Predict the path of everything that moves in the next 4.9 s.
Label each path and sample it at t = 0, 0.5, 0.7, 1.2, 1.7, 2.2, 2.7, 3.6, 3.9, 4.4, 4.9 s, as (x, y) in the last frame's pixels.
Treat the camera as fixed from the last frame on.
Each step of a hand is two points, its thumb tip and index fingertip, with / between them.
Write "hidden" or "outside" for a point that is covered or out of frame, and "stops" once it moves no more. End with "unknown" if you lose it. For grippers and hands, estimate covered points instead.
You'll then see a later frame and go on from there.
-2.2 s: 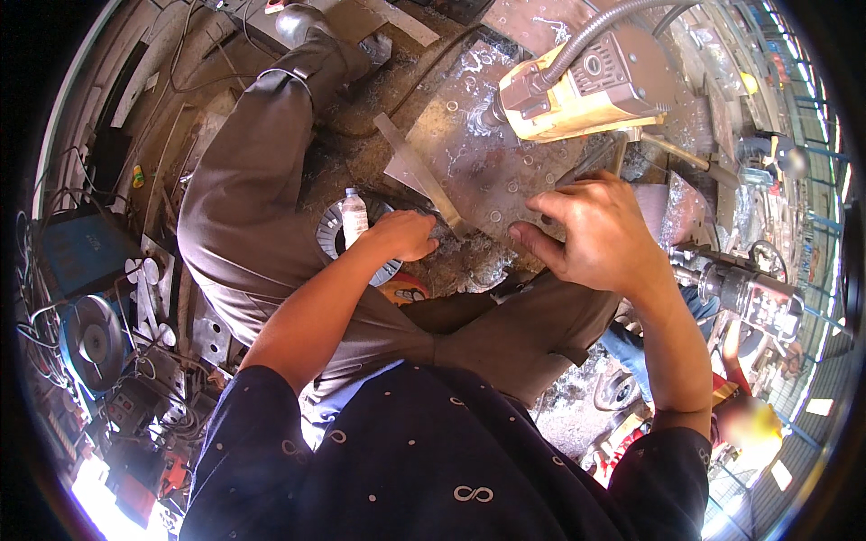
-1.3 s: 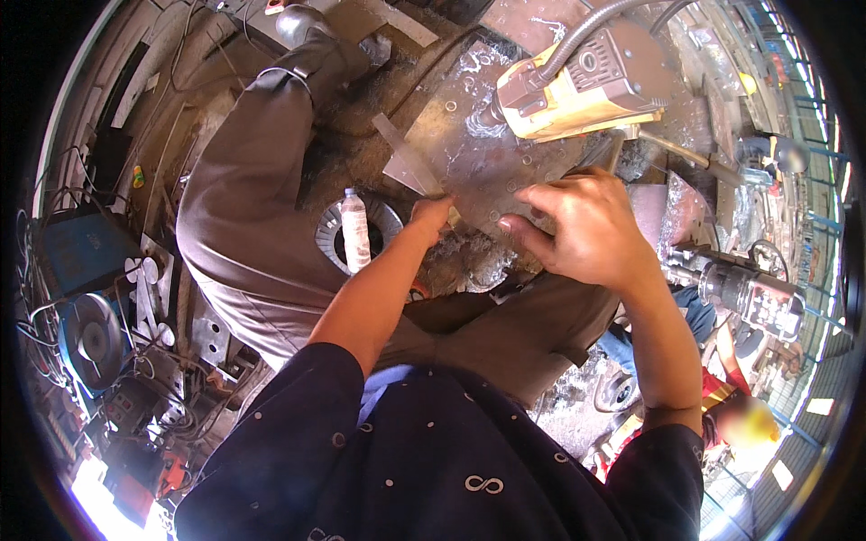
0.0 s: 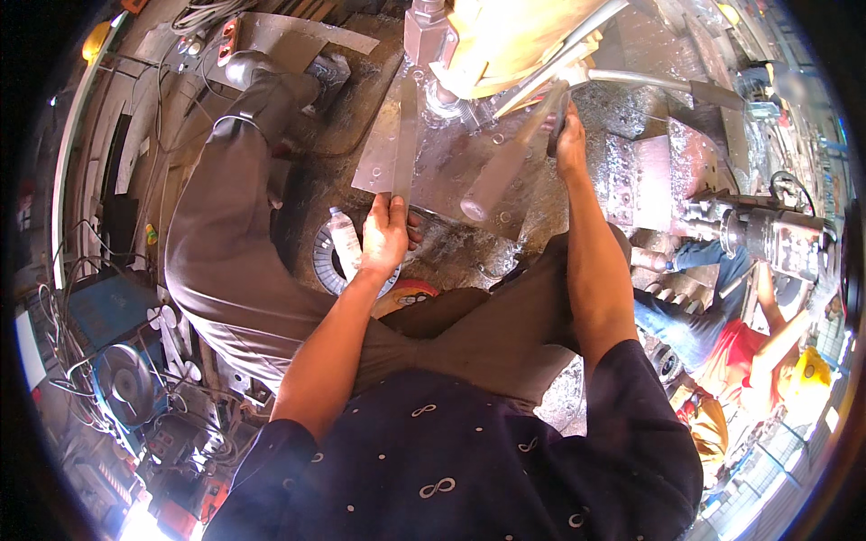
yellow magnetic drill with feed handles: (507, 47) (529, 49) (526, 46) (515, 49) (514, 49) (515, 51) (522, 51) (530, 49) (495, 43) (487, 78) (427, 47)
flat metal strip: (405, 149) (411, 147) (436, 186) (445, 215) (414, 244) (441, 259) (313, 198) hidden hidden hidden hidden
left hand: (399, 197)/(403, 202) (412, 190)/(410, 199) (415, 221)/(406, 224) (420, 244)/(412, 245) (359, 259)/(362, 256) (369, 275)/(373, 272) (336, 260)/(337, 259) (475, 16)/outside outside (462, 100)/(410, 95) (289, 11)/(294, 10)
right hand: (570, 109)/(561, 92) (578, 108)/(558, 98) (573, 109)/(552, 102) (572, 106)/(550, 100) (551, 115)/(556, 113) (547, 117)/(550, 116) (552, 115)/(553, 113) (634, 106)/(638, 96) (597, 170)/(608, 153) (590, 53)/(594, 38) (572, 128)/(583, 109)

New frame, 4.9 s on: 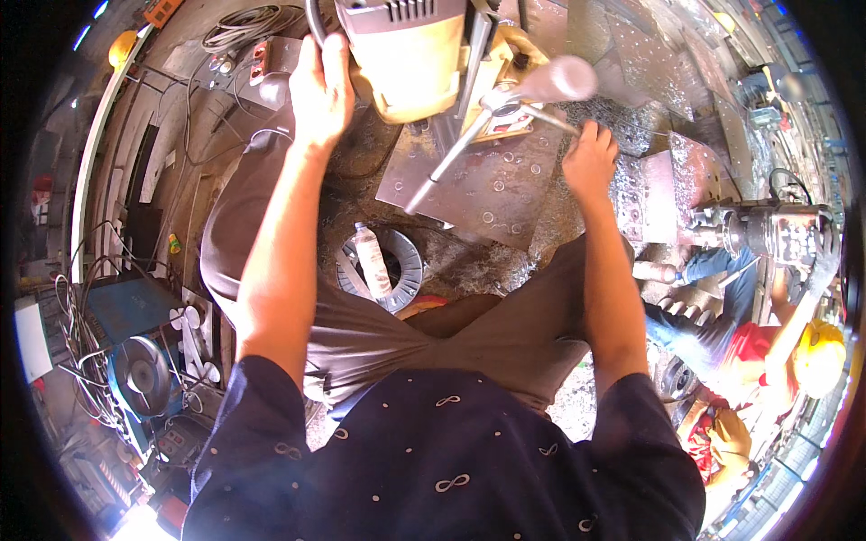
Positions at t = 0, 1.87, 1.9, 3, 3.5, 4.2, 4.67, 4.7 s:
yellow magnetic drill with feed handles: (447, 74) (438, 101) (439, 99) (435, 101) (436, 101) (431, 94) (440, 88) (437, 87)
left hand: (336, 39)/(337, 38) (353, 107)/(348, 109) (355, 109)/(349, 111) (358, 103)/(352, 101) (352, 101)/(348, 96) (332, 109)/(332, 105) (345, 106)/(343, 99) (345, 106)/(345, 99)
right hand: (574, 143)/(584, 125) (578, 103)/(579, 82) (577, 103)/(578, 82) (542, 71)/(551, 77) (535, 75)/(559, 73) (555, 88)/(575, 93) (377, 241)/(402, 214) (380, 243)/(406, 217)

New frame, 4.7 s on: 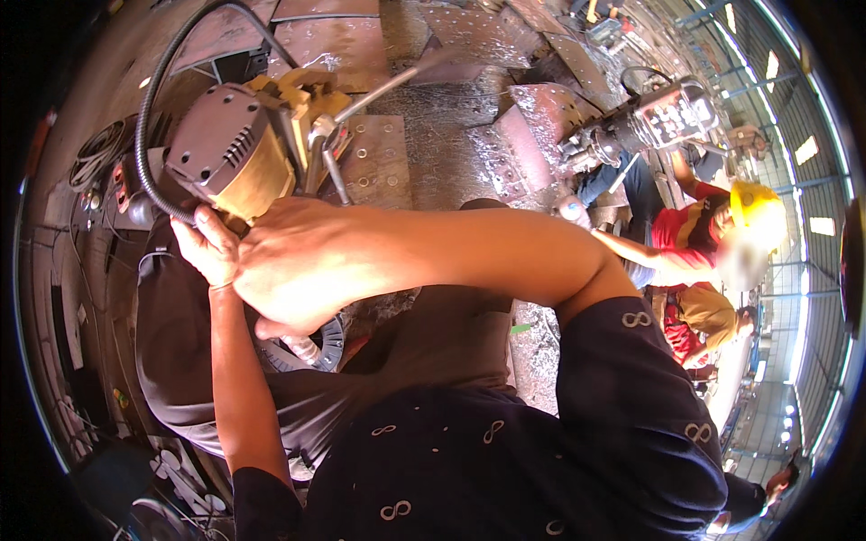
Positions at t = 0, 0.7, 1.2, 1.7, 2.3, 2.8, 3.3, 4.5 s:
yellow magnetic drill with feed handles: (264, 156) (253, 172) (235, 195) (234, 197) (233, 199) (235, 197) (235, 200) (270, 153)
left hand: (198, 207)/(197, 199) (227, 191)/(207, 201) (217, 195)/(203, 204) (216, 196)/(202, 204) (215, 196)/(201, 201) (215, 196)/(200, 199) (214, 197)/(199, 196) (212, 175)/(200, 178)
right hand: (269, 317)/(281, 284) (280, 313)/(287, 277) (291, 305)/(279, 264) (287, 308)/(274, 267) (284, 306)/(287, 272) (289, 310)/(273, 271) (286, 310)/(288, 277) outside

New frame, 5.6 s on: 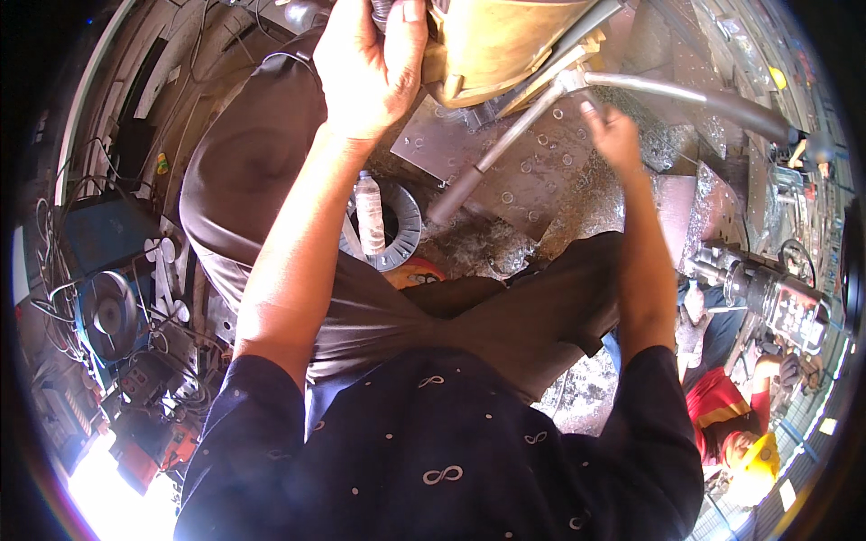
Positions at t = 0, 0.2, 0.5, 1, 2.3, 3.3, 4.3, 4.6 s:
yellow magnetic drill with feed handles: (511, 47) (508, 47) (512, 46) (516, 77) (460, 86) (466, 97) (471, 96) (463, 103)
left hand: (395, 1)/outside (411, 10)/(414, 3) outside (446, 88)/(419, 72) (349, 85)/(338, 82) (374, 114)/(364, 107) (384, 106)/(369, 92) (368, 108)/(356, 99)
right hand: (583, 110)/(588, 113) (636, 101)/(643, 95) (619, 161)/(628, 165) (622, 85)/(635, 78) (506, 148)/(545, 125) (616, 107)/(625, 93) (614, 113)/(649, 91) (609, 84)/(599, 102)

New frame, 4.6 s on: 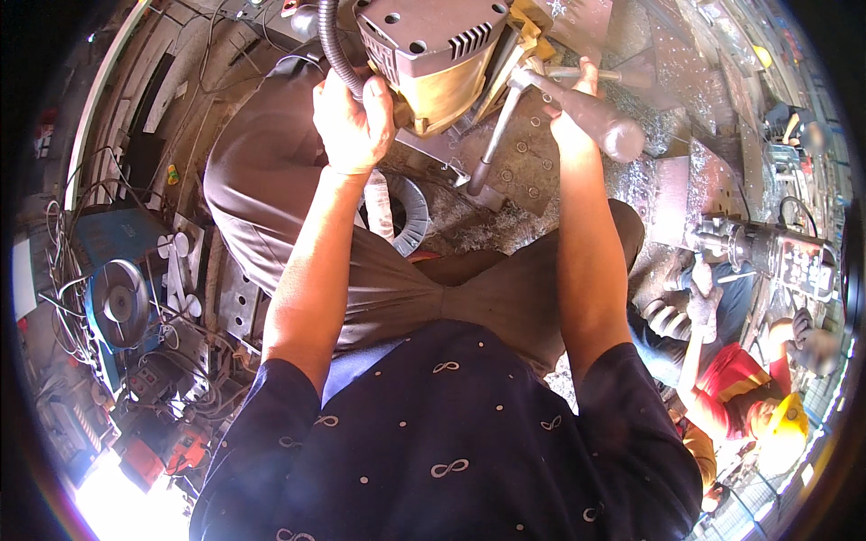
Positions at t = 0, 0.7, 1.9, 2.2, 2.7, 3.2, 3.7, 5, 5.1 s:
yellow magnetic drill with feed handles: (455, 78) (458, 78) (471, 71) (453, 63) (483, 65) (470, 70) stops
left hand: (375, 78)/(364, 74) (380, 79)/(367, 72) (356, 88)/(352, 75) (342, 86)/(341, 71) (375, 71)/(363, 49) (375, 71)/(368, 59) (377, 83)/(372, 80) (363, 92)/(358, 87) (362, 92)/(358, 88)
right hand: (580, 54)/(578, 77) (585, 49)/(571, 58) (430, 192)/(445, 187) (378, 166)/(379, 134) (435, 201)/(464, 196) (429, 200)/(462, 192) (454, 221)/(461, 212) (438, 230)/(441, 221) (436, 231)/(439, 222)

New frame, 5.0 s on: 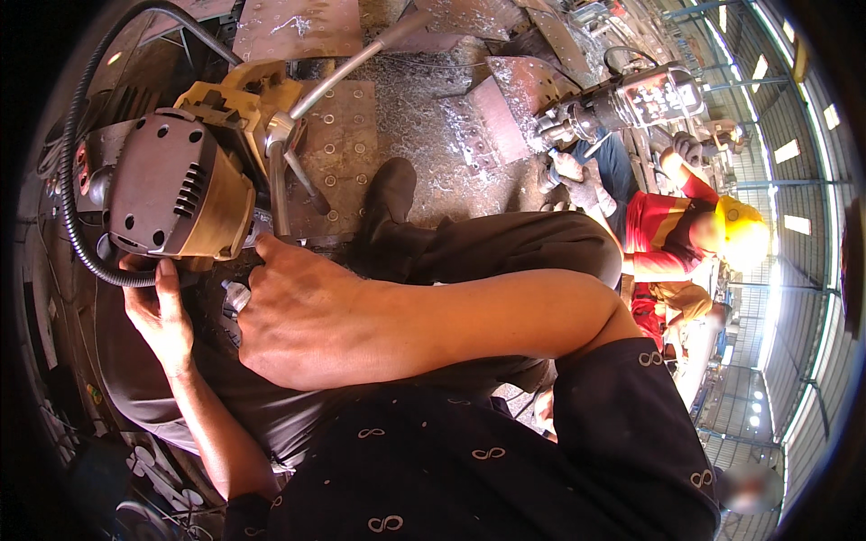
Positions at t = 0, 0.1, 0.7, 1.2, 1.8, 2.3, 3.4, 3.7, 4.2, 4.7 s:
yellow magnetic drill with feed handles: (216, 176) (216, 177) (218, 176) (219, 177) (219, 179) (206, 187) (217, 169) (227, 159) (219, 158) (270, 143)
left hand: (161, 260)/(156, 255) (160, 261)/(156, 256) (160, 259)/(155, 257) (162, 260)/(155, 257) (161, 259)/(154, 252) (160, 253)/(152, 244) (122, 246)/(124, 233) (139, 240)/(133, 233) (101, 208)/(109, 198) (203, 195)/(187, 199)
right hand: (276, 350)/(276, 337) (276, 352)/(276, 338) (275, 350)/(279, 338) (272, 351)/(275, 340) (273, 351)/(281, 344) (298, 181)/(286, 175) (311, 147)/(305, 131) (314, 150)/(333, 146) (378, 125)/(385, 113) (400, 56)/(412, 50)

